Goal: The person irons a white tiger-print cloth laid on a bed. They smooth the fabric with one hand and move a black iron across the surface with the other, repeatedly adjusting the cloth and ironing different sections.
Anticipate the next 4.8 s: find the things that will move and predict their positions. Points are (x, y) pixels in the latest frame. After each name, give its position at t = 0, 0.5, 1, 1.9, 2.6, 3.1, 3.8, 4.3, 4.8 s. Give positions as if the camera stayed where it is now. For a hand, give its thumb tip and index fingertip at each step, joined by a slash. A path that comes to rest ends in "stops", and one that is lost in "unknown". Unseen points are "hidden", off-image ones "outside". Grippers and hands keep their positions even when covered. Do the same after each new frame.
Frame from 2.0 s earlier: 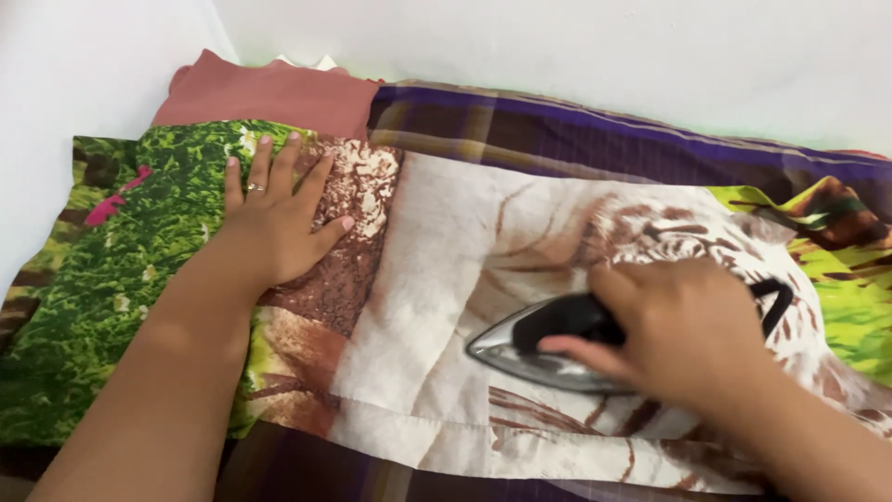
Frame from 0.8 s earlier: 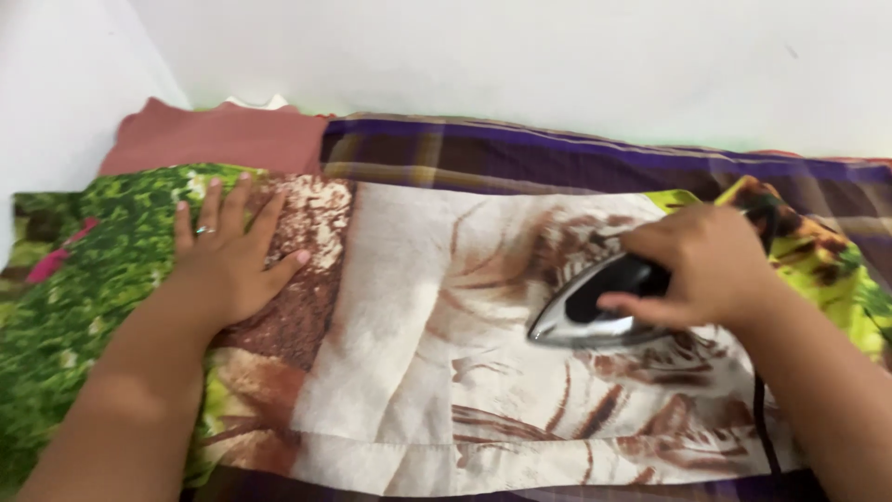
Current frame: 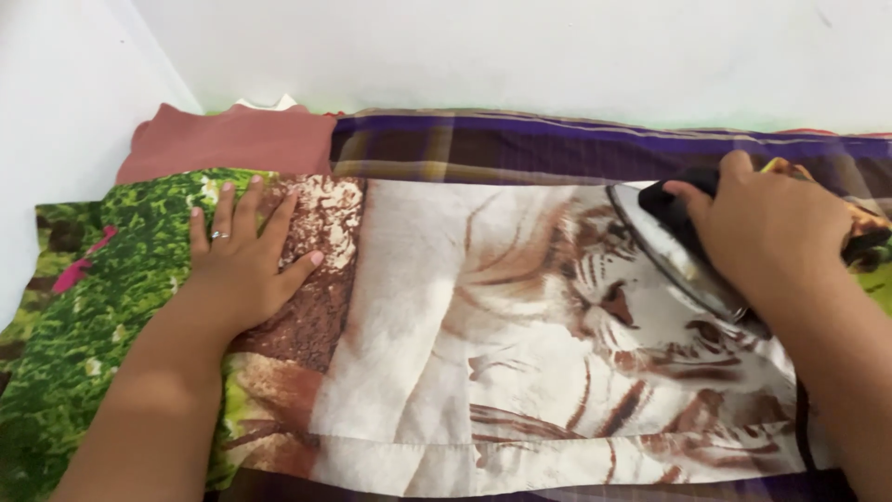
black and silver iron: (697, 244) (678, 281) (496, 337) (490, 384) (461, 330) (459, 347) (483, 337) (481, 330) (467, 333)
right hand: (672, 177)/(748, 182) (660, 283)/(705, 269) (435, 357)/(495, 296) (448, 461)/(513, 381) (418, 378)/(487, 319) (410, 396)/(479, 332) (463, 381)/(512, 329) (455, 380)/(506, 324) (437, 379)/(492, 325)

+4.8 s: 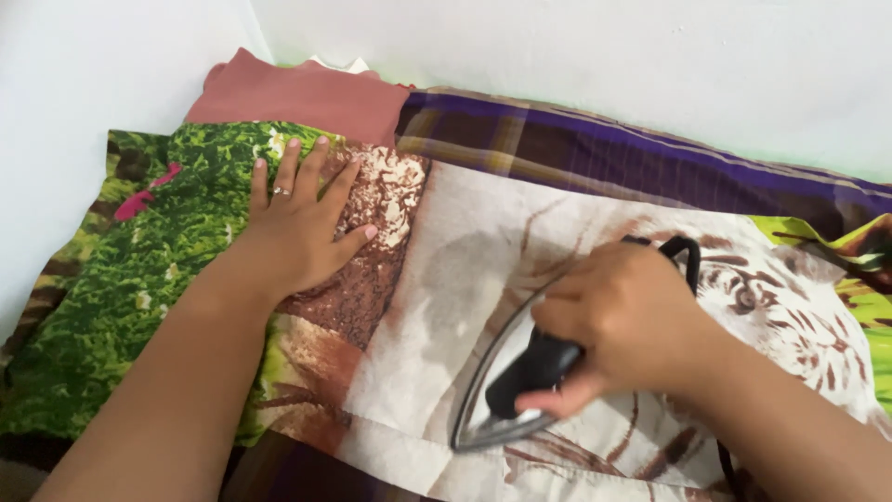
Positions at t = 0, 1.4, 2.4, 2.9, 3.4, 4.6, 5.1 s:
black and silver iron: (551, 356) (554, 368) (643, 246) (753, 290) outside outside (869, 377)
left hand: (374, 227)/(354, 160) (374, 230)/(357, 162) (378, 227)/(359, 158) (386, 226)/(364, 156) (381, 230)/(365, 159) (690, 285)/(688, 215) (643, 256)/(644, 196)
right hand: (515, 403)/(576, 350) (503, 420)/(564, 347) (611, 183)/(661, 185) (735, 270)/(792, 269) outside outside (809, 366)/outside

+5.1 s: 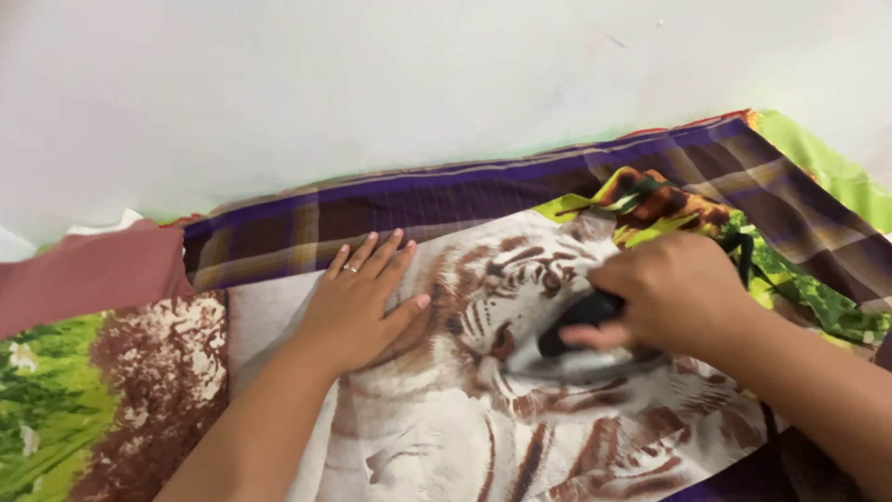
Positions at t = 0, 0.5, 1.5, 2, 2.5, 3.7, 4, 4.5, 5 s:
black and silver iron: (606, 328) (659, 248) (674, 263) (623, 311) (556, 321) (387, 312) (517, 271) (644, 247) (433, 373)
white tiger-print cloth: (360, 418) (360, 418) (360, 418) (370, 419) (356, 420) (397, 412) (394, 417) (391, 425) (386, 425)
left hand: (425, 299)/(414, 243) (420, 297)/(408, 244) (412, 286)/(395, 238) (384, 267)/(361, 268) (360, 266)/(348, 264) (276, 288)/(263, 294) (277, 289)/(264, 295) (267, 289)/(265, 294) (286, 298)/(269, 304)
right hand: (565, 339)/(636, 311) (618, 219)/(703, 210) (618, 219)/(731, 264) (584, 314)/(653, 299) (498, 316)/(591, 290) (327, 310)/(386, 270) (463, 250)/(526, 237) (595, 218)/(665, 214) (381, 402)/(428, 345)

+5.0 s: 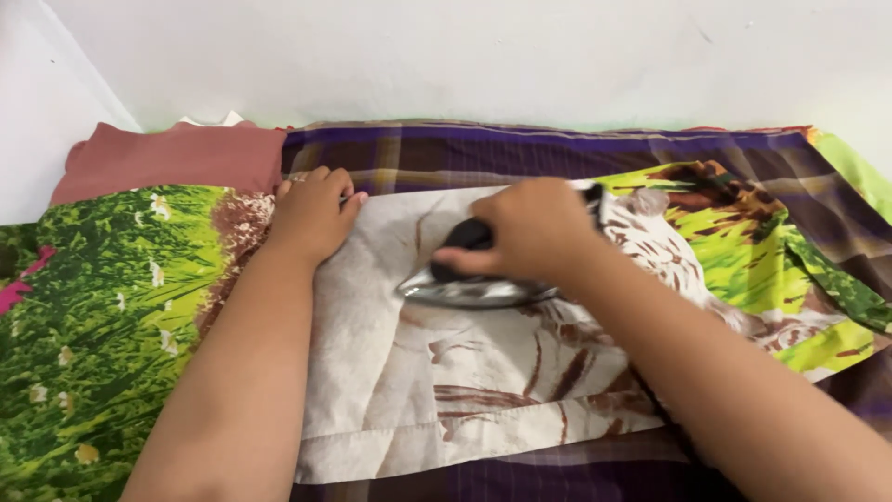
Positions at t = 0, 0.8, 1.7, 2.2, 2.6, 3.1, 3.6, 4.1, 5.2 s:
black and silver iron: (491, 262) (740, 253) (511, 374) (755, 294) (701, 293) (509, 325) (772, 278) (633, 287) (717, 230)
left hand: (362, 198)/(347, 201) (359, 193)/(347, 203) (369, 198)/(349, 209) (368, 193)/(349, 205) (363, 189)/(350, 201) (341, 199)/(332, 208) (331, 187)/(324, 196) (438, 216)/(420, 223) (441, 358)/(437, 332)
right hand: (447, 272)/(488, 243) (704, 239)/(755, 197) (468, 397)/(529, 343) (726, 284)/(768, 265) (661, 282)/(709, 272) (466, 339)/(521, 293) (740, 263)/(785, 233) (596, 287)/(644, 263) (682, 214)/(749, 207)

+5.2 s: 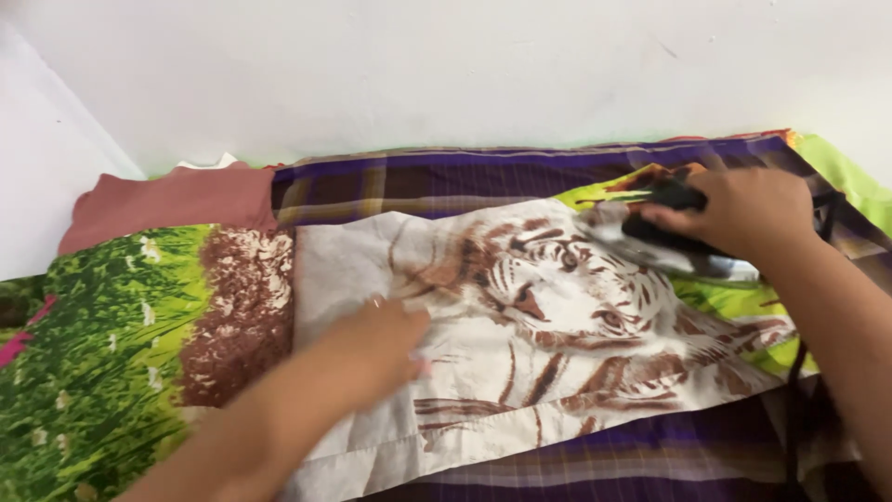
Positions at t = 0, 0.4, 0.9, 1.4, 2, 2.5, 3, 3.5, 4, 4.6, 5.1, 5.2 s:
black and silver iron: (680, 230) (594, 293) (563, 275) (447, 287) (441, 351) (386, 247) (517, 369) (441, 403) (422, 305) (670, 245) (670, 301) (700, 320)
white tiger-print cloth: (411, 339) (404, 350) (393, 356) (402, 358) stops
left hand: (420, 371)/(418, 347) (397, 469)/(398, 463) (372, 431)/(343, 424) (299, 307)/(282, 276) (264, 302)/(251, 278) (275, 296)/(252, 269) (271, 299)/(248, 267) (294, 323)/(300, 280) (288, 320)/(291, 278) (324, 326)/(297, 272) stops
right hand: (644, 218)/(710, 206) (557, 292)/(613, 269) (529, 284)/(564, 263) (395, 297)/(453, 258) (413, 380)/(445, 328) (339, 234)/(392, 223) (493, 405)/(544, 355) (391, 448)/(458, 378) (364, 320)/(427, 284) (623, 208)/(723, 238) (643, 289)/(707, 288) (682, 320)/(724, 291)

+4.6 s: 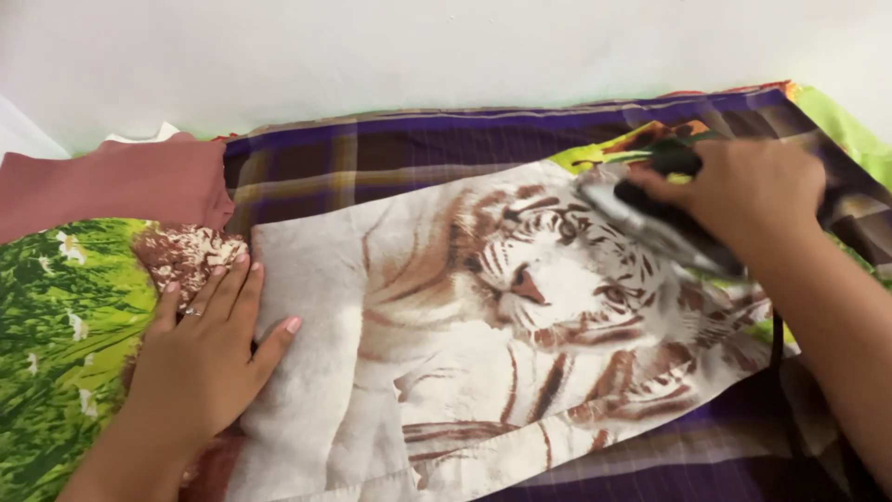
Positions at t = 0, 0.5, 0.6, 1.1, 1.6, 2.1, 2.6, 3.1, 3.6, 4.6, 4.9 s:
black and silver iron: (676, 216) (674, 277) (708, 296) (696, 298) (555, 198) (498, 286) (373, 224) (552, 311) (661, 227) (430, 338) (596, 351)
left hand: (293, 327)/(257, 266) (288, 324)/(250, 267) (289, 325)/(252, 268) (294, 323)/(255, 268) (290, 316)/(267, 263) (281, 316)/(262, 268) (249, 315)/(225, 278) (271, 322)/(239, 260) (308, 342)/(276, 273) (261, 329)/(255, 281) (280, 335)/(264, 277)
right hand: (624, 177)/(733, 205) (646, 264)/(713, 260) (689, 297)/(732, 263) (676, 306)/(735, 289) (501, 165)/(588, 167) (477, 308)/(524, 260) (311, 216)/(372, 194) (535, 339)/(577, 294) (626, 221)/(669, 186) (397, 357)/(424, 293) (569, 384)/(628, 343)

